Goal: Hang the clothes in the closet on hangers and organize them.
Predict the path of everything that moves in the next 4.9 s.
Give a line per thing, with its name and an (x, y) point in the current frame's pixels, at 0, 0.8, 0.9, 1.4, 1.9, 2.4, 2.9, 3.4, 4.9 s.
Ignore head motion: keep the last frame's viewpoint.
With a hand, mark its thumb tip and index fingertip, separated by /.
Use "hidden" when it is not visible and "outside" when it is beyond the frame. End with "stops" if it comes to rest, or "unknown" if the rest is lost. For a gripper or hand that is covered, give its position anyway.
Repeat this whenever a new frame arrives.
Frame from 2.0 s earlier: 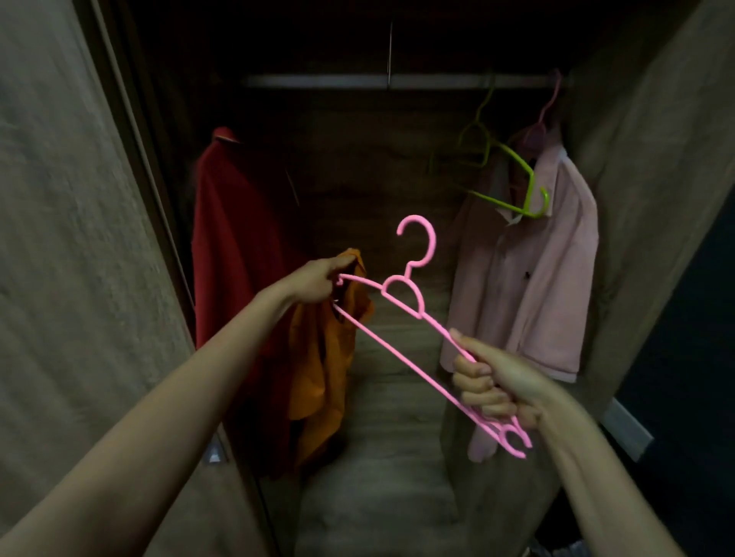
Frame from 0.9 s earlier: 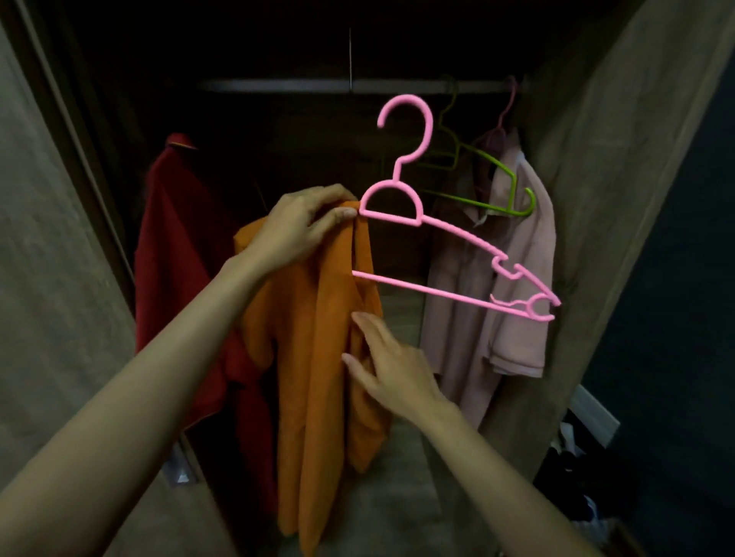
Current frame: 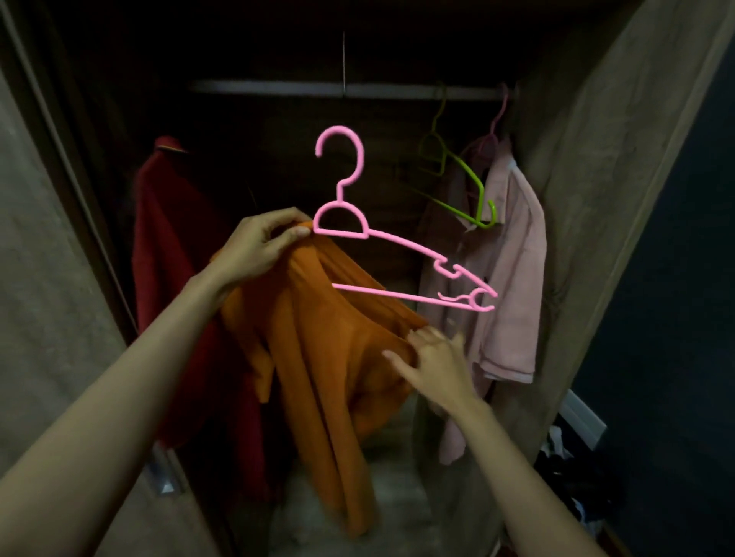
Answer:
pink plastic hanger: (342, 234) (380, 266) (385, 265) (379, 276) (371, 273) (327, 244) (276, 160) (269, 149) (262, 147)
orange T-shirt: (327, 362) (375, 399) (378, 395) (374, 409) (378, 410) (323, 378) (247, 307) (246, 303) (80, 66)
left hand: (308, 229)/(317, 230) (339, 248)/(353, 246) (320, 238)/(333, 237) (397, 278)/(385, 277) (377, 265)/(375, 264) (248, 215)/(233, 171) (102, 196)/(5, 136) (101, 210)/(7, 139) outside
right hand: (388, 350)/(403, 345) (420, 276)/(432, 278) (429, 274)/(442, 278) (412, 290)/(422, 289) (431, 298)/(418, 317) (359, 286)/(362, 299) (279, 193)/(275, 199) (264, 172)/(264, 174) outside

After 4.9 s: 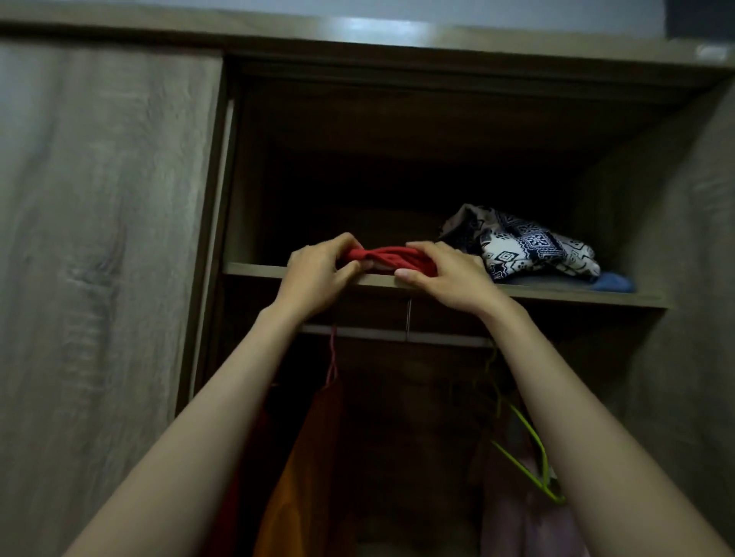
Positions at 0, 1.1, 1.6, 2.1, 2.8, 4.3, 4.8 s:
red polo shirt with white trim: (390, 258) (373, 385) outside outside outside outside outside
left hand: (367, 258)/(362, 252) (365, 208)/(363, 234) (369, 457)/(360, 466) (378, 498)/(379, 499) (360, 510)/(357, 518) outside outside
right hand: (397, 269)/(408, 240) (464, 262)/(444, 298) (427, 447)/(423, 463) (406, 534)/(423, 537) (419, 553)/outside (474, 491)/(456, 502) (550, 503)/(531, 510)

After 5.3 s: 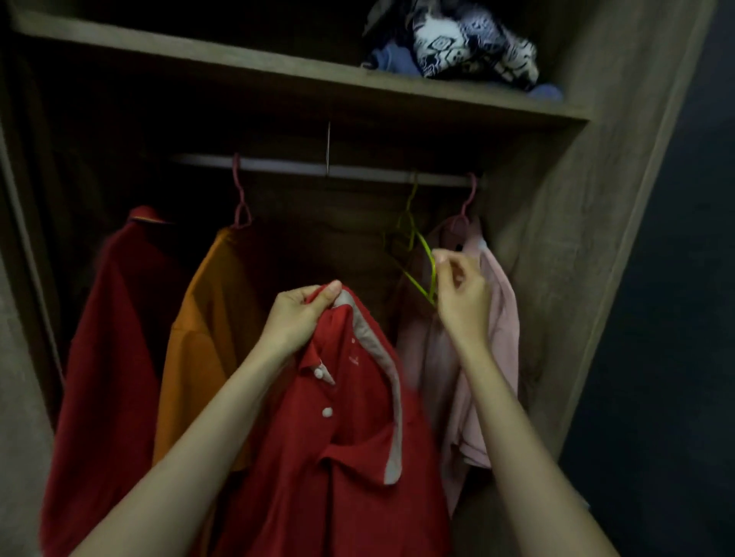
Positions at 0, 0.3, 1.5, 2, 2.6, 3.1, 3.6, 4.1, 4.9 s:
red polo shirt with white trim: (345, 448) (301, 433) (302, 431) (313, 445) (328, 449) (336, 461) (358, 455) (377, 463) (392, 464)
green plastic hanger: (416, 247) (414, 244) (410, 344) (375, 334) (403, 292) (355, 313) (367, 310) (400, 320) (382, 301)
left hand: (337, 284)/(344, 301) (329, 292)/(329, 313) (305, 283)/(304, 286) (361, 282)/(360, 288) (382, 262)/(369, 261) (332, 293)/(335, 279) (350, 288)/(349, 285) (351, 297)/(351, 285) (331, 280)/(327, 253)
right hand: (440, 258)/(432, 256) (407, 261)/(405, 263) (496, 389)/(523, 433) (442, 368)/(460, 403) (406, 402)/(432, 411) (483, 409)/(477, 402) (452, 356)/(460, 331) (453, 330)/(454, 346) (463, 350)/(450, 353)

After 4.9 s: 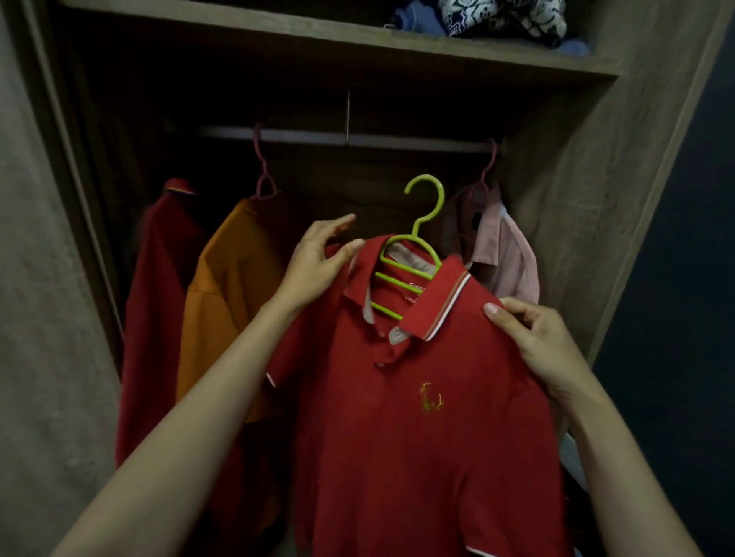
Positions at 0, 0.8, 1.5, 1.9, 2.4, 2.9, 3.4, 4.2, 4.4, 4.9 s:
red polo shirt with white trim: (419, 413) (352, 340) (335, 330) (341, 335) (341, 335) (341, 335) (341, 335) hidden hidden hidden
green plastic hanger: (408, 264) (342, 197) (324, 188) (326, 190) (326, 190) hidden hidden hidden hidden hidden
wooden sliding closet door: (46, 345) (46, 345) (46, 345) (46, 345) outside outside (10, 355) (264, 331) (301, 327) (360, 326)
left hand: (358, 245)/(353, 220) (112, 257)/(33, 206) (112, 266)/(39, 213) (116, 278)/(46, 226) (123, 321)/(76, 266) (128, 325)/(92, 271) (176, 357)/(163, 303) (363, 390)/(390, 340) (397, 389)/(430, 342) (464, 382)/(499, 342)
right hand: (487, 308)/(475, 311) (364, 243)/(360, 257) (341, 224)/(336, 235) (350, 267)/(364, 243) (183, 525)/(204, 478) (139, 517)/(164, 511) (193, 512)/(211, 504) (395, 481)/(405, 476) (431, 477)/(456, 471) (487, 466)/(552, 474)

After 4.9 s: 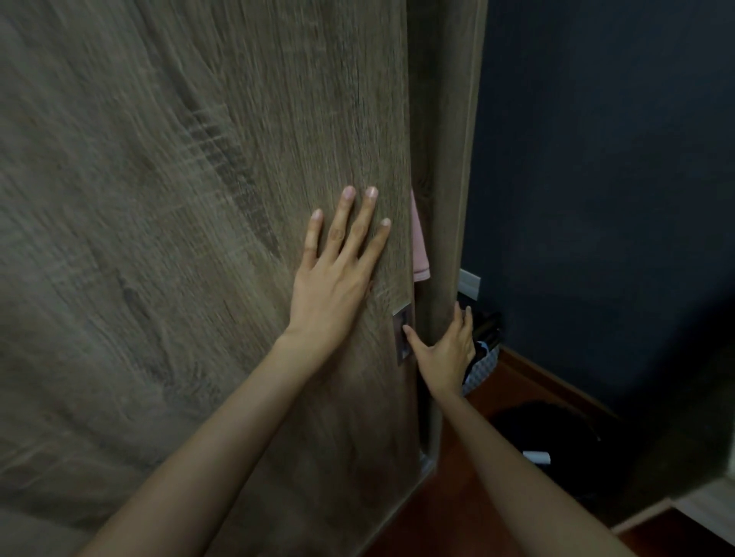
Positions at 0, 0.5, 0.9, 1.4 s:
wooden sliding closet door: (224, 258) (275, 246) (294, 247) (286, 240)
left hand: (360, 266)/(379, 209) (386, 248)/(411, 193) (404, 251)/(423, 187) (413, 253)/(425, 188)
right hand: (407, 327)/(457, 304) (428, 308)/(452, 292) (436, 305)/(450, 300) (440, 304)/(451, 298)

